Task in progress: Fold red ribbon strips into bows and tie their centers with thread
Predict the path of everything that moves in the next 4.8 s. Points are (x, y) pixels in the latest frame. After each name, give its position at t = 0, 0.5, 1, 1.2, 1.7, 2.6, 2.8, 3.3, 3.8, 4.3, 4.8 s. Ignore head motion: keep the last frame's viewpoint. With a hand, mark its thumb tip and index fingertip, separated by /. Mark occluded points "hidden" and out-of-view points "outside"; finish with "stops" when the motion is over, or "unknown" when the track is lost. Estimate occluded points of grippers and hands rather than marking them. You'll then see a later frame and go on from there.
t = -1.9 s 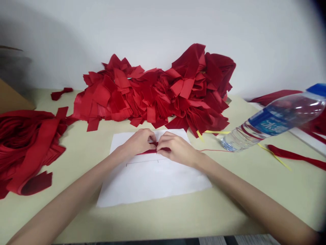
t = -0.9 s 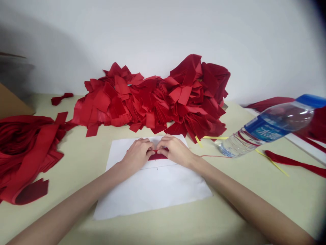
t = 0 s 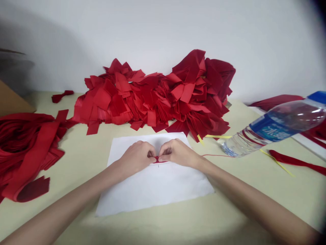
left hand: (153, 157)/(155, 162) (154, 156)/(155, 159) (151, 162)/(151, 168) (150, 163)/(152, 167) (153, 158)/(151, 163) (153, 161)/(150, 166) (152, 164)/(151, 168) (158, 161)/(153, 166) (154, 158)/(152, 161) (157, 157)/(153, 161) (150, 153)/(151, 159)
right hand: (162, 158)/(160, 160) (160, 158)/(159, 156) (164, 161)/(160, 163) (165, 161)/(160, 163) (158, 159)/(160, 160) (163, 159)/(163, 162) (165, 162)/(162, 163) (162, 160)/(164, 162) (160, 162)/(160, 159) (161, 156)/(161, 156) (170, 140)/(168, 139)

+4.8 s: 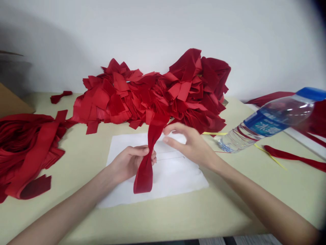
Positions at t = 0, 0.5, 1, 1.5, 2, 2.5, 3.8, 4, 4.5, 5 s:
red velvet ribbon bow: (150, 152) (152, 158) (152, 155) (154, 156) (156, 164) (154, 161) (152, 159) (152, 160) (152, 156) (155, 160)
thin red thread: (219, 152) (219, 152) (219, 152) (197, 148) (169, 152) (166, 153) (162, 158) (159, 156) (161, 144) (198, 152)
left hand: (148, 150)/(149, 155) (152, 158)/(151, 163) (153, 154)/(150, 160) (155, 154)/(158, 158) (159, 165)/(164, 167) (155, 159)/(158, 163) (154, 158)/(156, 162) (154, 159)/(156, 162) (154, 155)/(157, 157) (156, 158)/(154, 160)
right hand: (166, 137)/(165, 135) (163, 135)/(161, 138) (199, 146)/(196, 146) (199, 144)/(199, 149) (176, 154)/(175, 159) (175, 151)/(166, 148) (168, 155)/(165, 155) (165, 154)/(158, 147) (168, 148)/(170, 155) (157, 159)/(158, 164)

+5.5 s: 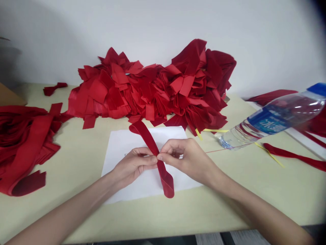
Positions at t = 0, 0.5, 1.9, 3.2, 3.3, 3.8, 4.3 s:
red velvet ribbon bow: (158, 159) (159, 157) (158, 160) (162, 176) (157, 166) (161, 180) (164, 171)
thin red thread: (211, 152) (212, 151) (218, 149) (164, 169) (164, 167) (221, 151) (167, 168)
left hand: (158, 159)/(156, 157) (160, 160)/(159, 156) (157, 155)/(158, 159) (161, 177)/(159, 165) (157, 166)/(154, 155) (160, 183)/(166, 169) (164, 171)/(155, 163)
right hand: (160, 156)/(162, 160) (160, 155)/(164, 159) (165, 154)/(168, 159) (167, 168)/(166, 174) (172, 166)/(170, 172) (172, 173)/(166, 171) (173, 164)/(175, 173)

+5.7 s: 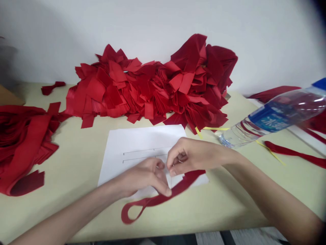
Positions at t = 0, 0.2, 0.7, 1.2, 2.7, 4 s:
red velvet ribbon bow: hidden (162, 166) (165, 187) (159, 168) (162, 164) (161, 157)
thin red thread: (171, 180) (166, 165) (220, 150) (212, 148) (213, 150) (167, 153)
right hand: (173, 175)/(169, 178) (173, 164)/(174, 173) (175, 177)/(171, 176) (169, 162)/(169, 170) (170, 162)/(174, 170) (170, 152)/(159, 141)

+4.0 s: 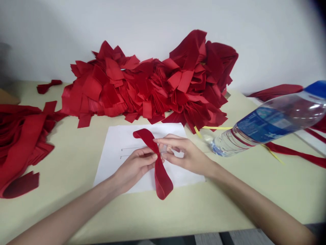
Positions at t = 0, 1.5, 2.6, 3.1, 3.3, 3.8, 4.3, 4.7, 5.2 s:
red velvet ribbon bow: (158, 157) (156, 152) (160, 153) (161, 148) (161, 148) (158, 146) (156, 143) (153, 155) (151, 155)
thin red thread: (164, 154) hidden hidden (205, 138) stops
left hand: (159, 155)/(163, 154) (156, 150)/(163, 149) (149, 168)/(152, 155) (147, 156)/(148, 147) (146, 155)/(148, 148) (140, 149)/(143, 144) (135, 144)/(136, 141) (137, 151)/(137, 149) (143, 155)/(138, 158)
right hand: (167, 152)/(156, 141) (195, 121)/(194, 123) (172, 149)/(170, 147) (162, 155)/(163, 145) (165, 150)/(166, 149) (168, 154)/(167, 145) (171, 143)/(174, 145) (166, 159)/(164, 159) (160, 155)/(162, 159)

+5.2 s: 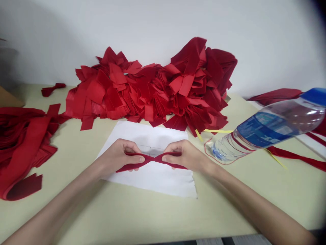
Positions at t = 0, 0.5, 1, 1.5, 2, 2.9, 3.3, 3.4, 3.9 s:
red velvet ribbon bow: (153, 159) (153, 160) (153, 146) (152, 143) (151, 142) (156, 144) (151, 155) (151, 156) (149, 159)
left hand: (146, 158)/(141, 161) (142, 161)/(143, 160) (132, 148)/(133, 143) (127, 142)/(127, 139) (124, 138)/(121, 133) (120, 128)/(125, 125) (145, 157)/(147, 149) (148, 160)/(150, 150) (146, 156)/(142, 165)
right hand: (163, 158)/(165, 162) (164, 159)/(165, 160) (174, 141)/(175, 141) (177, 140)/(180, 139) (177, 145)/(180, 143) (156, 149)/(158, 145) (149, 163)/(151, 157) (150, 162)/(149, 159) (153, 154)/(145, 169)

